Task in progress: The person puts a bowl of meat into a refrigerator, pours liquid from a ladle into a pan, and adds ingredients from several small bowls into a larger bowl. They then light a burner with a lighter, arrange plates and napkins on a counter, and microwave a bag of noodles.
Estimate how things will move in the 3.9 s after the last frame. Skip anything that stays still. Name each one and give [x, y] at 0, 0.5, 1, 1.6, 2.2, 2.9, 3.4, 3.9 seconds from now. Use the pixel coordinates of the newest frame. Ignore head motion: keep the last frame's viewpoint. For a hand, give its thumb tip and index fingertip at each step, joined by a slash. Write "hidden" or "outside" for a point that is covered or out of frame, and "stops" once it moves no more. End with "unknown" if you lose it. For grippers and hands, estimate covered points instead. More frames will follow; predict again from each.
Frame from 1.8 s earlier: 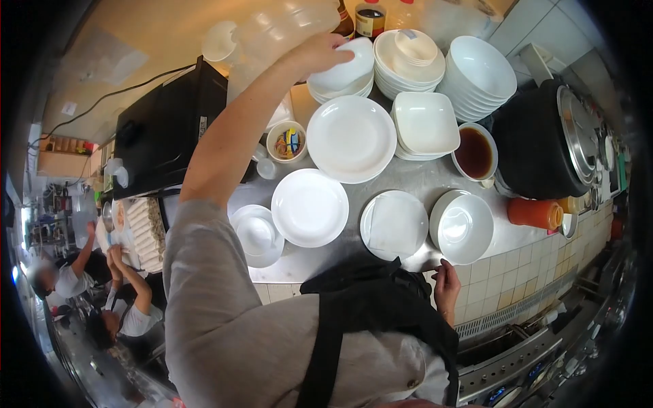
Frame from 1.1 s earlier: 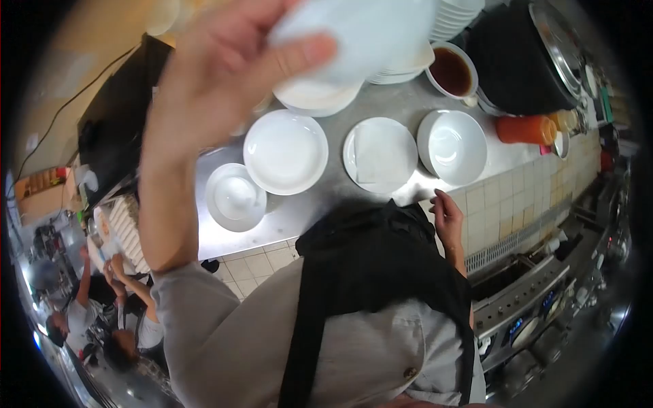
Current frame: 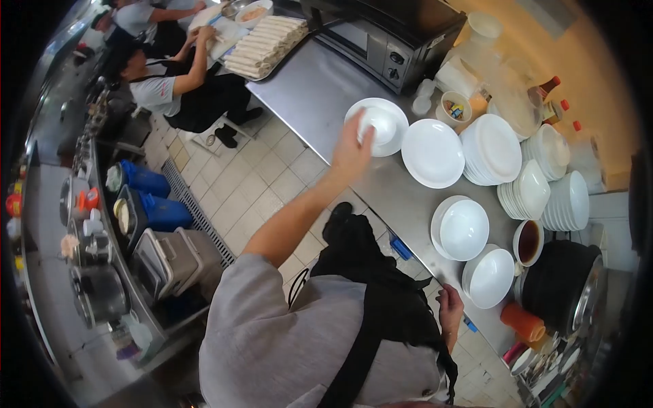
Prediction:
black microwave door: [345, 37] [345, 37] [345, 37] [345, 37] [345, 37] [300, 45] stops
left hand: [374, 131]/[364, 113] [363, 97]/[361, 98] [371, 54]/[384, 76] [359, 62]/[386, 83] [344, 33]/[354, 43] [283, 43]/[280, 27] [266, 49]/[272, 32] [263, 53]/[270, 39]
right hand: [443, 292]/[443, 286] [389, 274]/[393, 268] [396, 272]/[400, 268] [416, 241]/[418, 235] [392, 187]/[398, 182] [357, 64]/[363, 54] [354, 25]/[367, 21] [361, 19]/[377, 19]

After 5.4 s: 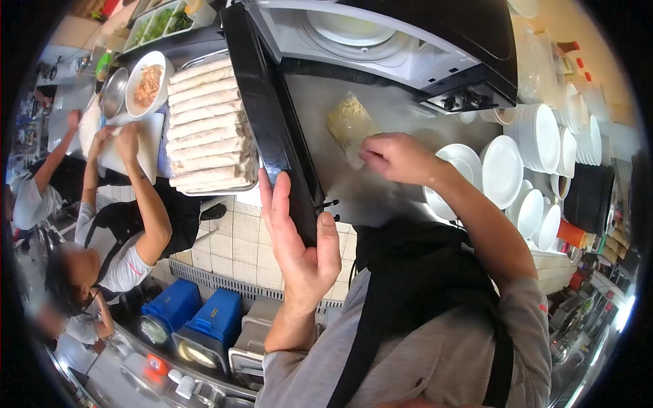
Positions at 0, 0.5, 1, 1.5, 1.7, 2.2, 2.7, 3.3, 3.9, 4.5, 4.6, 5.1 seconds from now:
black microwave door: [273, 117] [317, 86] [374, 58] [393, 68] [393, 68] [393, 68] [393, 68] [393, 68] hidden hidden hidden hidden
clear plastic noodle bag: [352, 128] [514, 129] [560, 250] [568, 276] [567, 307] [544, 325] [531, 317] [546, 312] [561, 297] [582, 246] [580, 248] [568, 302]
yellow noodle portion: [349, 120] [481, 126] [534, 241] [523, 250] [525, 277] [514, 307] [505, 307] [513, 292] [538, 253] [558, 215] [552, 218] [544, 219]
left hand: [326, 217]/[290, 177] [407, 193]/[407, 156] [425, 92]/[417, 76] [492, 164]/[485, 152] [527, 246]/[521, 265] [521, 258]/[538, 236] [515, 234]/[530, 214] [530, 276]/[532, 271] [560, 265]/[552, 272] [589, 238]/[584, 237] [588, 240]/[583, 240] [574, 300]/[576, 296]
right hand: [367, 159]/[371, 154] [599, 168]/[587, 159] [591, 278]/[584, 270] [560, 296]/[556, 295] [561, 319]/[556, 320] [536, 336]/[534, 337] [528, 337]/[524, 335] [541, 321]/[538, 320] [560, 325]/[560, 322] [542, 300]/[544, 293] [543, 299]/[545, 293] [559, 296]/[564, 292]

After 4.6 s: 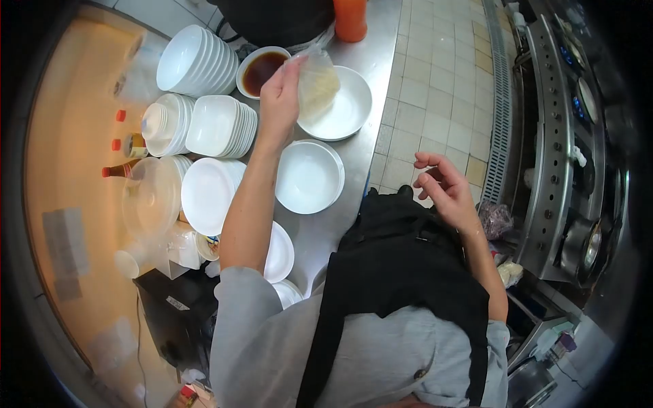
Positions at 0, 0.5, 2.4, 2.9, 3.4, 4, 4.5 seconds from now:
clear plastic noodle bag: [314, 82] [424, 142] [467, 121] [404, 140] [498, 29] [456, 22] [460, 24]
yellow noodle portion: [317, 90] [324, 102] [324, 102] [324, 102] hidden hidden hidden
left hand: [289, 63]/[304, 59] [413, 133]/[414, 102] [456, 123]/[462, 121] [411, 123]/[406, 122] [500, 32]/[496, 27] [458, 24]/[455, 25] [457, 17]/[446, 18]
right hand: [422, 178]/[417, 158] [418, 138]/[417, 110] [570, 216]/[569, 207] [563, 185]/[560, 182] [574, 102]/[571, 101] [550, 50]/[548, 50] outside

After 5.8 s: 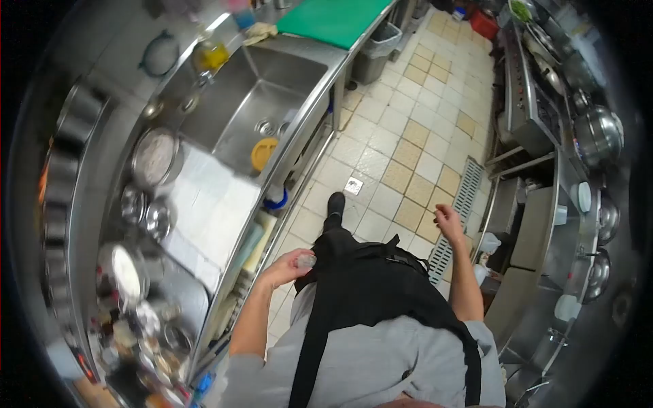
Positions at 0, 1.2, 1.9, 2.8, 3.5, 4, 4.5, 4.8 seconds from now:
clear plastic noodle bag: [305, 262] [403, 63] hidden hidden hidden hidden hidden hidden
left hand: [311, 271]/[316, 261] [405, 62]/[402, 63] [400, 32]/[396, 37] [460, 95]/[457, 97] [492, 161]/[493, 162] [496, 255]/[495, 261] [467, 268]/[468, 266] [454, 290]/[455, 285]
right hand: [436, 214]/[435, 210] [480, 155]/[478, 156] [458, 103]/[458, 107] [362, 156]/[361, 161] [420, 232]/[416, 237] [395, 211]/[389, 211] [342, 288]/[341, 288] [336, 316]/[334, 315]

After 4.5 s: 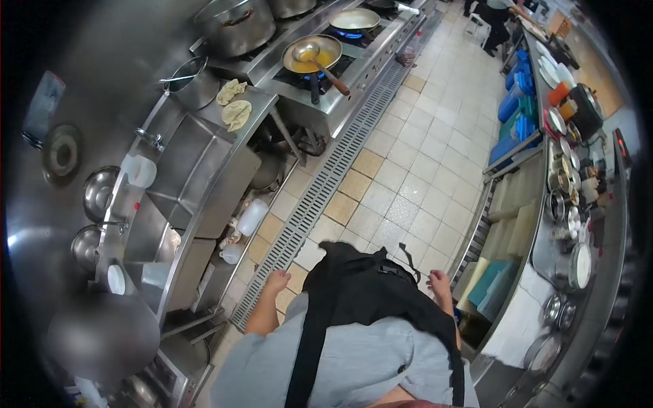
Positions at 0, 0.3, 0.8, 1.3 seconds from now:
left hand: [290, 275]/[285, 273] [303, 251]/[298, 251] [358, 160]/[355, 159] [379, 106]/[378, 113]
right hand: [429, 275]/[428, 272] [435, 244]/[434, 243] [445, 217]/[444, 216] [461, 182]/[460, 182]

